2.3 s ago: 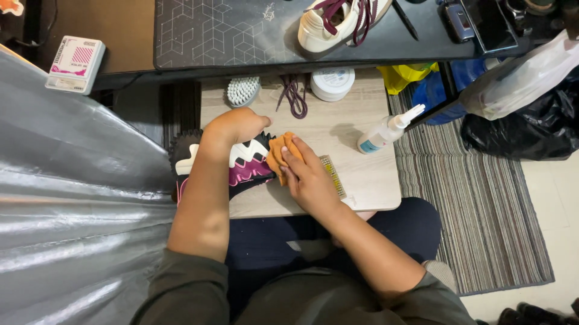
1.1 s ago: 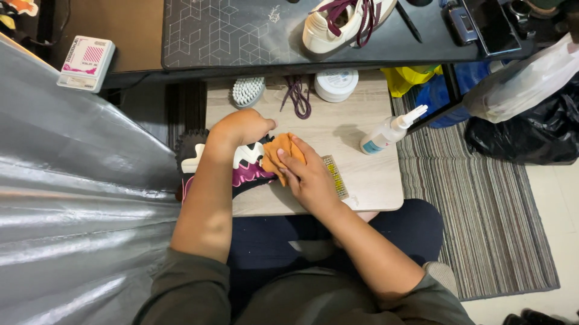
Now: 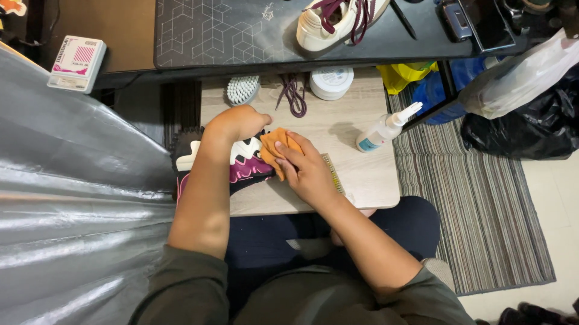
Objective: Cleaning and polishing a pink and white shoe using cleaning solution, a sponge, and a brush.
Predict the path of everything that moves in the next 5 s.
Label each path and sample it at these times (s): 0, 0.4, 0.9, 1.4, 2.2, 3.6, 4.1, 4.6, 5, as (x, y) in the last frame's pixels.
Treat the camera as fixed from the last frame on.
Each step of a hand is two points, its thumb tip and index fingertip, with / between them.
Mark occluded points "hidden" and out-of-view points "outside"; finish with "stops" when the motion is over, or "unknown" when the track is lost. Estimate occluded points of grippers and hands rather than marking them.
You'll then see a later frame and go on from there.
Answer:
orange cloth: (276, 150) (285, 159) (285, 158) (284, 157) (269, 146) (272, 148) (275, 149) (273, 150) (267, 150)
left hand: (267, 127)/(257, 133) (265, 133)/(258, 137) (265, 132)/(259, 136) (259, 135)/(260, 134) (268, 128)/(256, 133) (274, 119)/(261, 135) (265, 112)/(256, 131) (255, 122)/(254, 134) (253, 131)/(247, 134)
right hand: (280, 159)/(275, 145) (294, 168)/(287, 157) (294, 167)/(287, 156) (293, 166)/(287, 155) (273, 156)/(271, 147) (280, 160)/(273, 151) (279, 151)/(282, 147) (275, 153)/(280, 151) (266, 156)/(272, 153)

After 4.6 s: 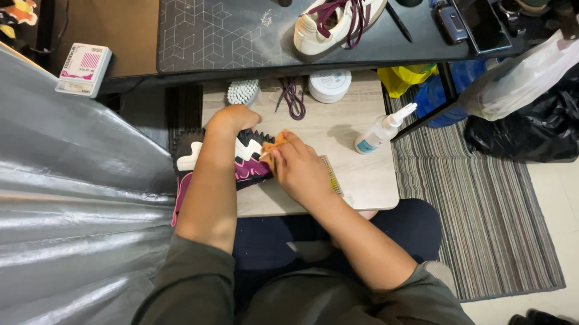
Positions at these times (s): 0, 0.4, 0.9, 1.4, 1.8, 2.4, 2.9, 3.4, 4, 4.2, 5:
orange cloth: (272, 151) (266, 150) (268, 152) (284, 157) (271, 150) (270, 149) (278, 156) (258, 145) (286, 163) (263, 150) (261, 150)
left hand: (256, 124)/(255, 135) (253, 133)/(248, 135) (253, 129)/(245, 131) (251, 127)/(247, 130) (254, 125)/(248, 131) (253, 124)/(243, 128) (253, 122)/(247, 131) (253, 122)/(247, 131) (254, 121)/(244, 124) (253, 123)/(244, 128) (256, 124)/(246, 129)
right hand: (274, 153)/(279, 151) (265, 156)/(271, 154) (270, 159)/(274, 156) (285, 152)/(285, 153) (271, 154)/(276, 151) (267, 159)/(268, 153) (283, 165)/(280, 160) (262, 156)/(259, 143) (290, 165)/(289, 158) (272, 155)/(269, 140) (271, 153)/(267, 141)

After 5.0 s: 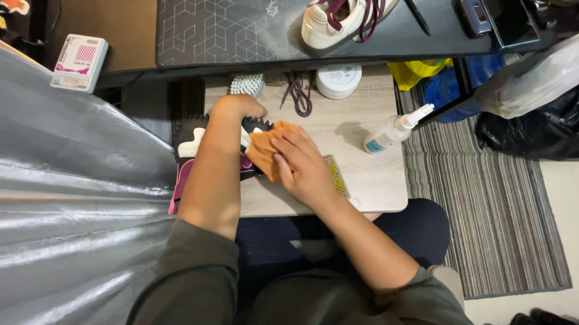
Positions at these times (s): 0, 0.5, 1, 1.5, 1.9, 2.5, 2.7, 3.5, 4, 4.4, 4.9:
orange cloth: (266, 150) (285, 154) (265, 142) (286, 152) (270, 142) (271, 148) (266, 145) stops
right hand: (276, 154)/(272, 140) (294, 157)/(293, 148) (272, 143)/(269, 132) (293, 156)/(291, 143) (276, 143)/(275, 131) (277, 152)/(277, 140) (272, 145)/(272, 135) stops

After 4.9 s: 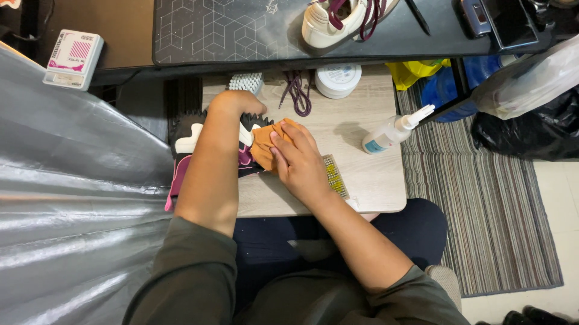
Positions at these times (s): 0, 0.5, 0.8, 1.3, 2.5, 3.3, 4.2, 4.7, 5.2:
orange cloth: (264, 144) (263, 144) (263, 144) (276, 146) (281, 151) (286, 156) (270, 145) (286, 156) (272, 146)

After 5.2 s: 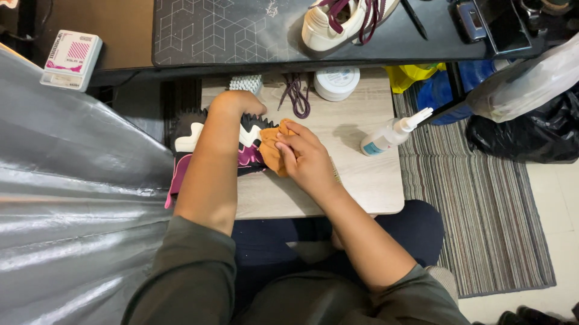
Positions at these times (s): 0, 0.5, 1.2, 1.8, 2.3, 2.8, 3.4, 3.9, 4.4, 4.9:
pink, white and black shoe: (240, 148) (240, 149) (241, 148) (240, 148) (240, 148) (239, 151) (239, 155) (240, 155) (240, 155) (233, 168)
orange cloth: (273, 147) (275, 150) (285, 156) (271, 147) (272, 149) (284, 160) (274, 158) (281, 160) (287, 165) (283, 168)
left hand: (259, 120)/(250, 123) (259, 118)/(251, 121) (261, 121)/(251, 123) (261, 121)/(254, 126) (263, 119)/(255, 124) (266, 122)/(250, 125) (262, 121)/(251, 127) (262, 124)/(254, 127) (262, 121)/(256, 127) (272, 102)/(264, 119)
right hand: (278, 143)/(277, 137) (282, 149)/(280, 142) (289, 155)/(288, 146) (277, 145)/(278, 139) (280, 149)/(279, 141) (290, 156)/(287, 150) (279, 155)/(277, 149) (283, 161)/(281, 155) (290, 167)/(290, 163) (286, 170)/(286, 167)

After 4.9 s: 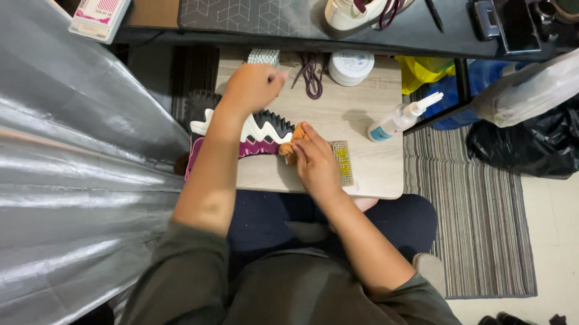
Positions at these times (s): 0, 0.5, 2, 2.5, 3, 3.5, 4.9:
pink, white and black shoe: (243, 137) (238, 136) (256, 164) (257, 164) (258, 163) (256, 168) (252, 166)
orange cloth: (291, 143) (285, 135) (291, 122) (299, 114) (309, 109) (324, 95) (320, 115)
white spray bottle: (396, 122) (396, 122) (396, 122) (396, 122) (396, 122) (396, 122) (372, 178)
left hand: (287, 78)/(276, 95) (279, 110)/(262, 109) (271, 115)/(251, 126) (272, 116)/(251, 129) (273, 116)/(251, 129) (272, 124)/(251, 132) (279, 168)/(249, 137)
right hand: (294, 145)/(294, 141) (284, 139)/(284, 136) (292, 141)/(286, 129) (303, 133)/(296, 120) (314, 123)/(307, 114) (316, 110)/(320, 92) (374, 162)/(378, 141)

